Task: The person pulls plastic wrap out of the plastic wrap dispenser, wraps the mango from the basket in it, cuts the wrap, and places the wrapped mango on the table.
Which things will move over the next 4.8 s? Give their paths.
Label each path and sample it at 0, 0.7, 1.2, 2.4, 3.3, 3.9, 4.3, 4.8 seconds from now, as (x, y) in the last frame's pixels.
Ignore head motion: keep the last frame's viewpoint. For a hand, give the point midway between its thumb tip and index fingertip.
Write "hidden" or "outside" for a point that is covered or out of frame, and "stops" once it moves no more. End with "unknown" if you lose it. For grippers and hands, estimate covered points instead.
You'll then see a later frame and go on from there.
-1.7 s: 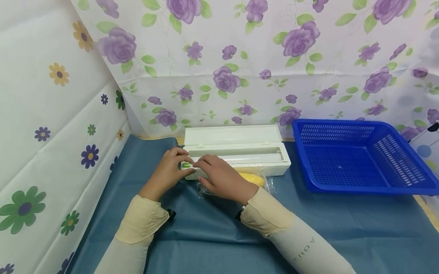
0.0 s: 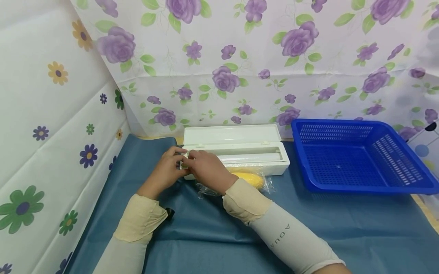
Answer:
right hand: (183, 167) (185, 166) (185, 167) (185, 166) (185, 165) (191, 164) stops

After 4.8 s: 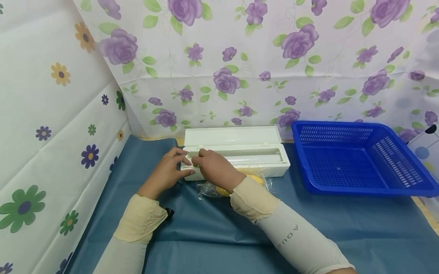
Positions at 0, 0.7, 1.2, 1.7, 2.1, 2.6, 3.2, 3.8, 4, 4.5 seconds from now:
right hand: (195, 165) (197, 165) (198, 165) (200, 165) (200, 165) (201, 165) (203, 165) stops

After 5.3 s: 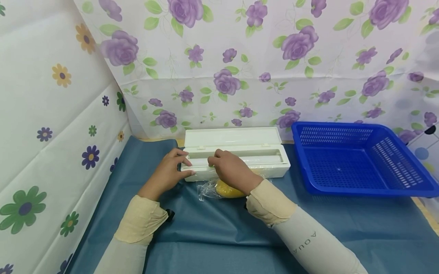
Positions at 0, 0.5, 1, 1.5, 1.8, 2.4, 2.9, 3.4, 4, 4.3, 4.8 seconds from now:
right hand: (210, 165) (211, 165) (213, 165) (213, 165) (215, 164) (215, 165) (217, 165) (219, 164) (221, 164) stops

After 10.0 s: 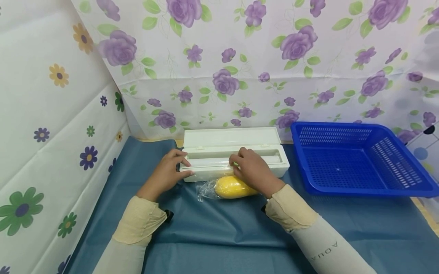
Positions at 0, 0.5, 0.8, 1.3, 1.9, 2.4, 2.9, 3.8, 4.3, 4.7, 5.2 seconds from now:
small green slide cutter: (235, 164) (237, 164) (237, 164) (239, 164) (244, 164) (245, 164) (247, 163) (248, 164) stops
right hand: (230, 165) (231, 165) (231, 165) (233, 165) (238, 165) (239, 165) (240, 164) (241, 165) stops

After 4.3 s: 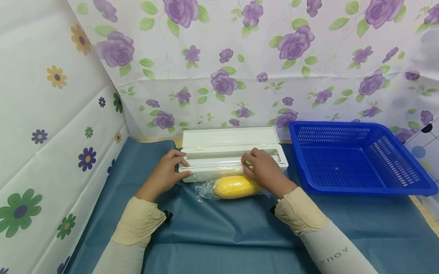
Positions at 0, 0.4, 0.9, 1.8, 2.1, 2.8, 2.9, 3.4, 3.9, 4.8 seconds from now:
small green slide cutter: (248, 164) (249, 163) (250, 163) (252, 163) (253, 163) (255, 163) (256, 163) stops
right hand: (241, 164) (242, 164) (243, 165) (244, 164) (244, 164) (246, 164) (246, 164) (247, 164) stops

